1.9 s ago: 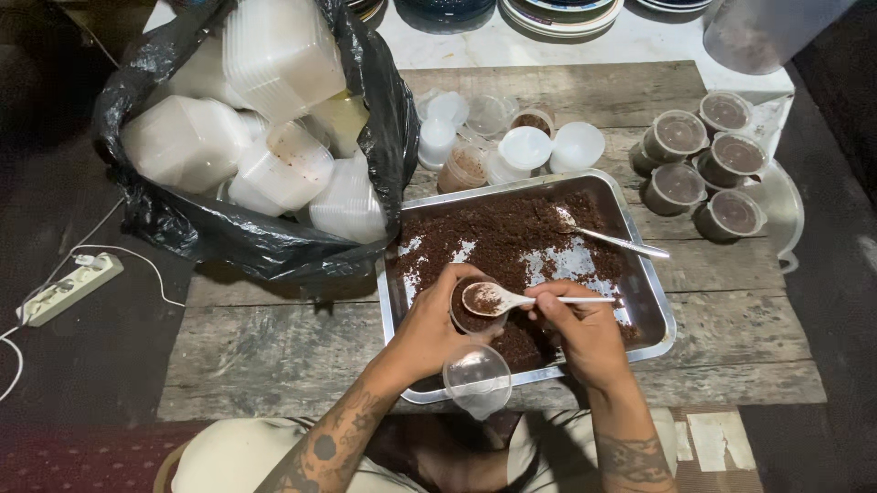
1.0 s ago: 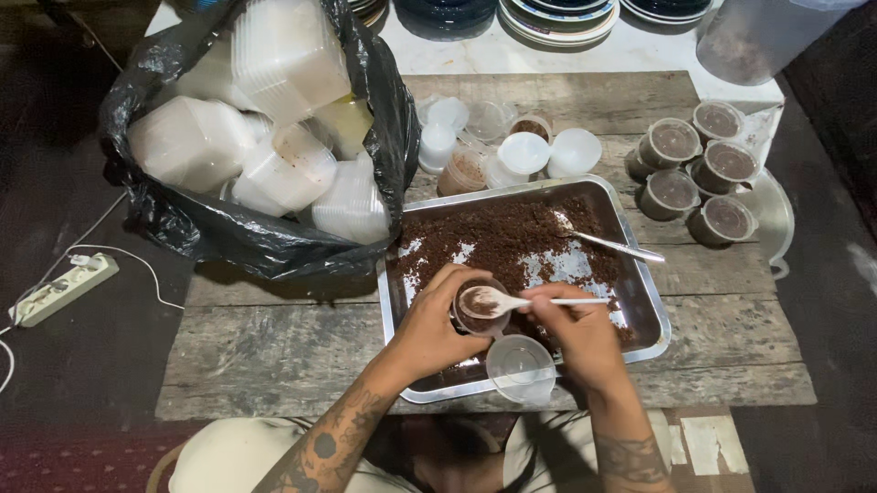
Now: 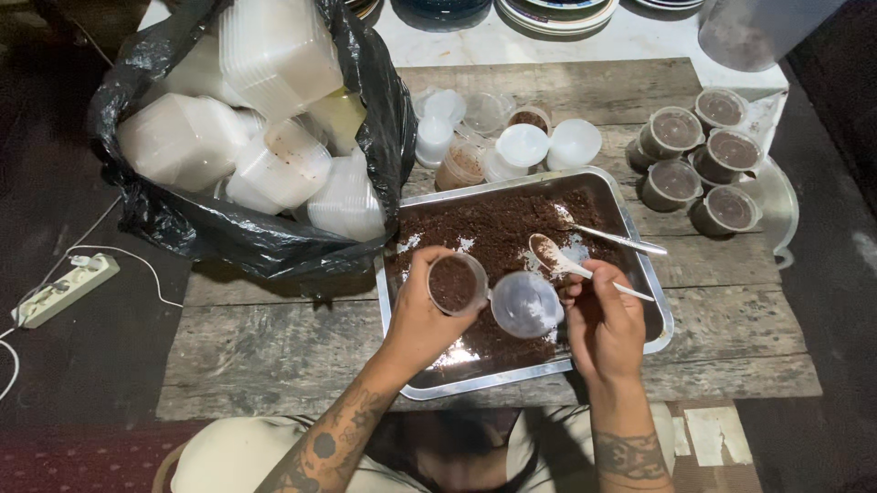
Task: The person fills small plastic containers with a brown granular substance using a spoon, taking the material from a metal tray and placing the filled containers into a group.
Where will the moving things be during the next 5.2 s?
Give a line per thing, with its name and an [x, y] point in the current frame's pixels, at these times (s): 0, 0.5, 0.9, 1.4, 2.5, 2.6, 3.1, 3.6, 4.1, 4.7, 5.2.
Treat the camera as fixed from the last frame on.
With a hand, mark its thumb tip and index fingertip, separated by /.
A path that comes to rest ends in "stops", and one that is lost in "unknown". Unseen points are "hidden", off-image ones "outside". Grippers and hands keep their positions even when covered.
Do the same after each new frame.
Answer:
small clear plastic cup with hinged lid: [456, 285] [464, 288] [471, 295] [476, 298] [478, 294] [480, 295] [472, 298] [438, 273] [425, 271] [435, 276] [438, 277]
white plastic spoon: [582, 271] [531, 297] [518, 307] [524, 303] [532, 297] [532, 298] [526, 301] [547, 331] [558, 263] [542, 228] [508, 269]
left hand: [476, 309]/[452, 254] [480, 311]/[457, 257] [480, 321]/[476, 268] [483, 320]/[477, 270] [481, 324]/[475, 263] [479, 325]/[483, 260] [480, 322]/[477, 269] [474, 298]/[443, 243] [459, 302]/[427, 239] [461, 299]/[437, 239] [465, 301]/[441, 241]
right hand: [601, 271]/[586, 266] [539, 294]/[532, 288] [515, 303]/[508, 295] [529, 303]/[516, 297] [537, 294]/[524, 288] [531, 297]/[519, 288] [527, 298]/[513, 293] [537, 320]/[540, 327] [550, 261]/[548, 262] [532, 228]/[531, 235] [505, 268]/[504, 271]

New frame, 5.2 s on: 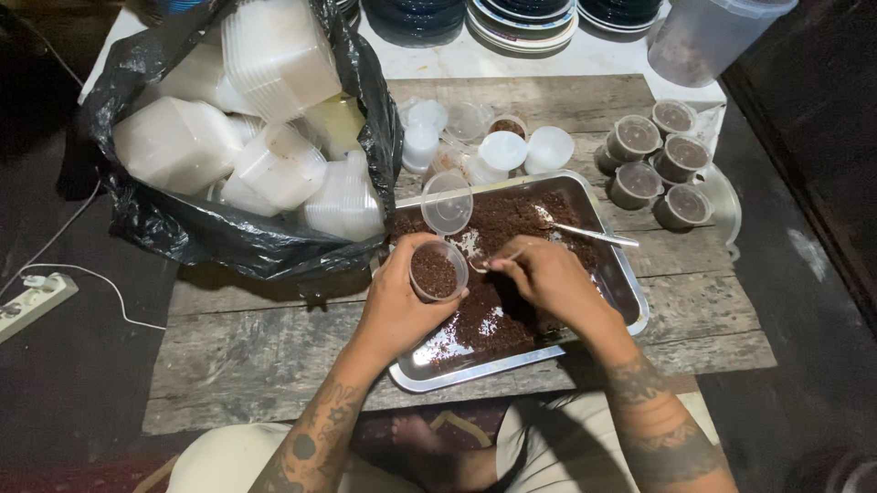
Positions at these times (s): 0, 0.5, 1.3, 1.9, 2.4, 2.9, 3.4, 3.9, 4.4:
small clear plastic cup with hinged lid: [437, 271] [440, 274] [441, 275] [445, 270] [457, 278] stops
white plastic spoon: [499, 264] [540, 258] [521, 277] [519, 279] [541, 267] [548, 255] [537, 262] [529, 259] [529, 261]
left hand: [464, 292]/[439, 237] [465, 293]/[442, 240] [469, 294]/[444, 240] [470, 293]/[438, 239] [470, 300]/[453, 250] stops
right hand: [496, 263]/[494, 266] [535, 249]/[528, 256] [511, 268]/[509, 282] [516, 272]/[514, 283] [539, 256]/[534, 269] [551, 248]/[544, 251] [532, 260]/[524, 263] [527, 260]/[517, 259] [527, 260]/[516, 258]

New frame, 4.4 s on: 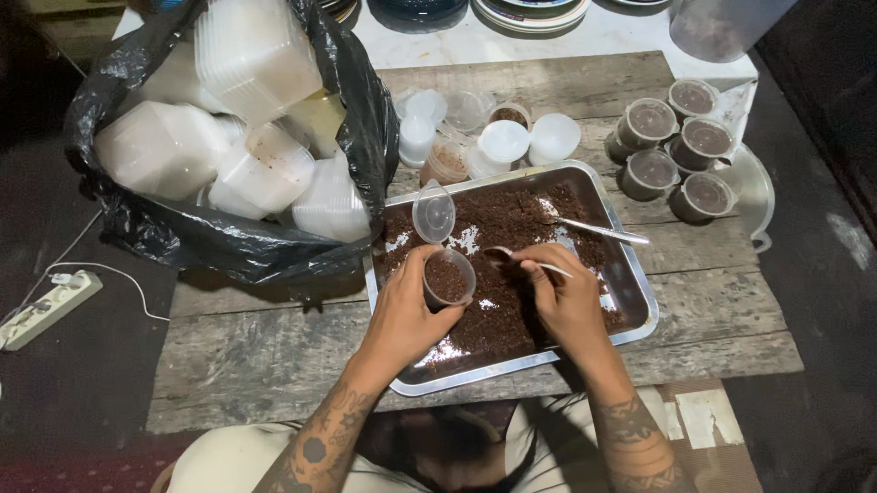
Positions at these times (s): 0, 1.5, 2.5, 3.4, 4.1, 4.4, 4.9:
white plastic spoon: [526, 262] [556, 285] [503, 285] [505, 286] [516, 280] [514, 279] [507, 290]
left hand: [461, 300]/[442, 245] [483, 315]/[448, 250] [471, 318]/[455, 256] [476, 325]/[456, 262] [481, 306]/[449, 250] [480, 309]/[451, 253] [483, 321]/[460, 261]
right hand: [524, 260]/[513, 258] [568, 288]/[556, 273] [517, 272]/[499, 280] [513, 282]/[503, 279] [523, 278]/[506, 275] [529, 277]/[510, 272] [516, 283]/[500, 282]

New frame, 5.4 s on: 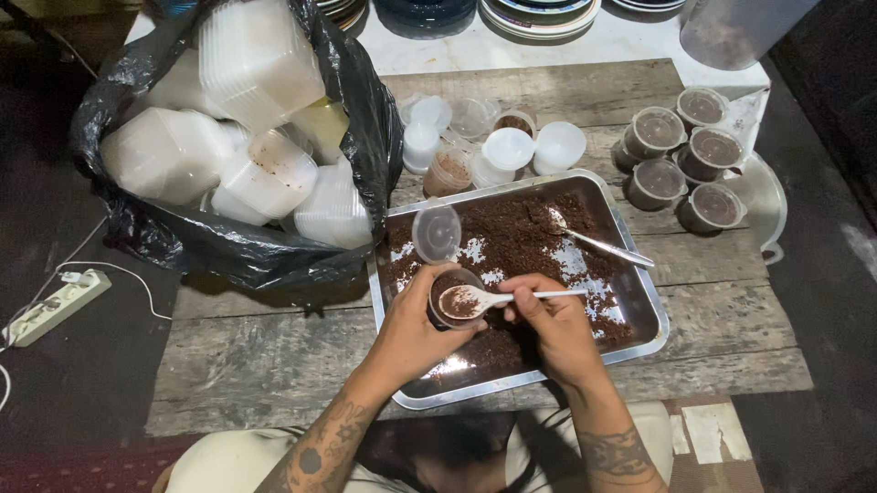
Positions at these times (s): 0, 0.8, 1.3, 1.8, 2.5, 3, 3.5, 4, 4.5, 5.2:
small clear plastic cup with hinged lid: [456, 300] [440, 283] [446, 290] [450, 297] [450, 295] [454, 300] [452, 297] [446, 298] [445, 299] [450, 290]
white plastic spoon: [507, 297] [501, 289] [506, 287] [499, 298] [500, 297] [503, 296] [496, 302] [518, 288] [486, 306] [496, 298]
left hand: [482, 330]/[462, 270] [460, 309]/[444, 250] [467, 317]/[449, 260] [477, 324]/[457, 266] [478, 322]/[455, 264] [477, 328]/[459, 269] [463, 327]/[453, 262] [477, 324]/[449, 265] [483, 326]/[460, 274] [468, 325]/[452, 257]
right hand: [519, 289]/[503, 288] [516, 278]/[500, 281] [523, 273]/[507, 279] [504, 288]/[494, 291] [511, 286]/[499, 289] [515, 285]/[501, 287] [501, 290]/[490, 295] [533, 280]/[519, 285] [485, 302]/[479, 301] [501, 292]/[490, 294]

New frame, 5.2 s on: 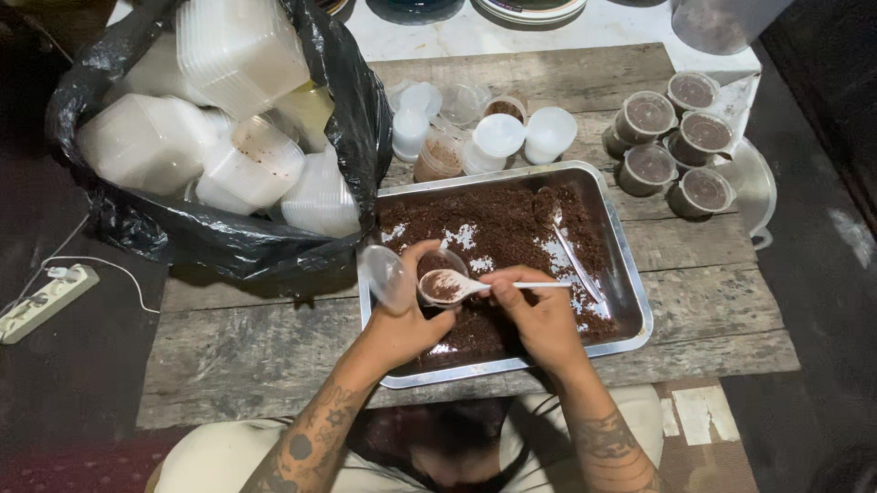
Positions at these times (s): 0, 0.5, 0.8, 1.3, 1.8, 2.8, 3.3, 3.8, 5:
small clear plastic cup with hinged lid: [441, 278] [444, 284] [446, 289] [446, 293] [444, 292] [433, 277] [438, 276] [455, 282] [485, 247]
white plastic spoon: [488, 285] [483, 286] [492, 283] [493, 286] [489, 287] [529, 305] [549, 319] stops
metal spoon: [569, 251] [569, 251] [569, 251] [569, 251] [569, 251] [569, 251] [569, 251] [562, 233] [592, 244]
left hand: [459, 312]/[443, 244] [459, 312]/[446, 259] [470, 315]/[454, 263] [467, 319]/[450, 264] [463, 319]/[447, 262] [460, 299]/[422, 248] [466, 305]/[433, 248] [478, 320]/[458, 254] [456, 251]/[488, 240]
right hand: [492, 279]/[481, 281] [478, 280]/[472, 279] [492, 278]/[486, 276] [497, 283]/[488, 283] [486, 281]/[479, 284] [516, 309]/[514, 303] [595, 253]/[590, 243] [564, 247]/[582, 259] [614, 241]/[615, 225]

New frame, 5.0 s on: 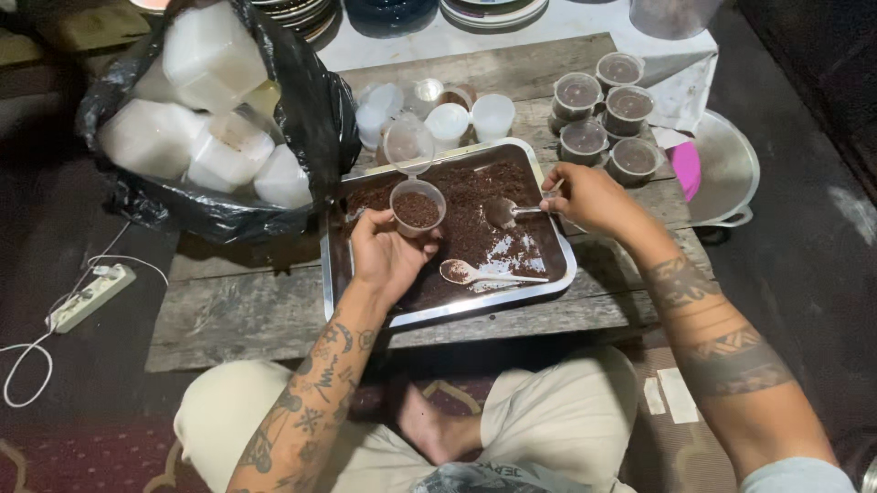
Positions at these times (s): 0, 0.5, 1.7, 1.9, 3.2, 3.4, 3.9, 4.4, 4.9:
small clear plastic cup with hinged lid: [417, 208] [417, 212] [397, 206] [399, 218] [378, 227] [373, 224] [344, 228] [350, 227] [360, 227]
white plastic spoon: [489, 275] [489, 275] [483, 273] [471, 233] [461, 214] [452, 213] [382, 200] [443, 253] [475, 228]
metal spoon: [528, 210] [530, 176] stops
left hand: [389, 211]/[420, 203] [384, 212]/[418, 209] [365, 207]/[397, 195] [371, 218]/[391, 196] [354, 232]/[369, 202] [344, 226]/[363, 209] [311, 222]/[341, 221] [318, 221]/[346, 227] [328, 220]/[352, 227]
right hand: [544, 205]/[548, 191] [515, 228]/[521, 218] [498, 281]/[507, 275] [491, 248]/[499, 246] [481, 238]/[473, 227] [472, 242]/[458, 219] [398, 216]/[393, 211] [472, 265]/[458, 256] [498, 250]/[482, 238]

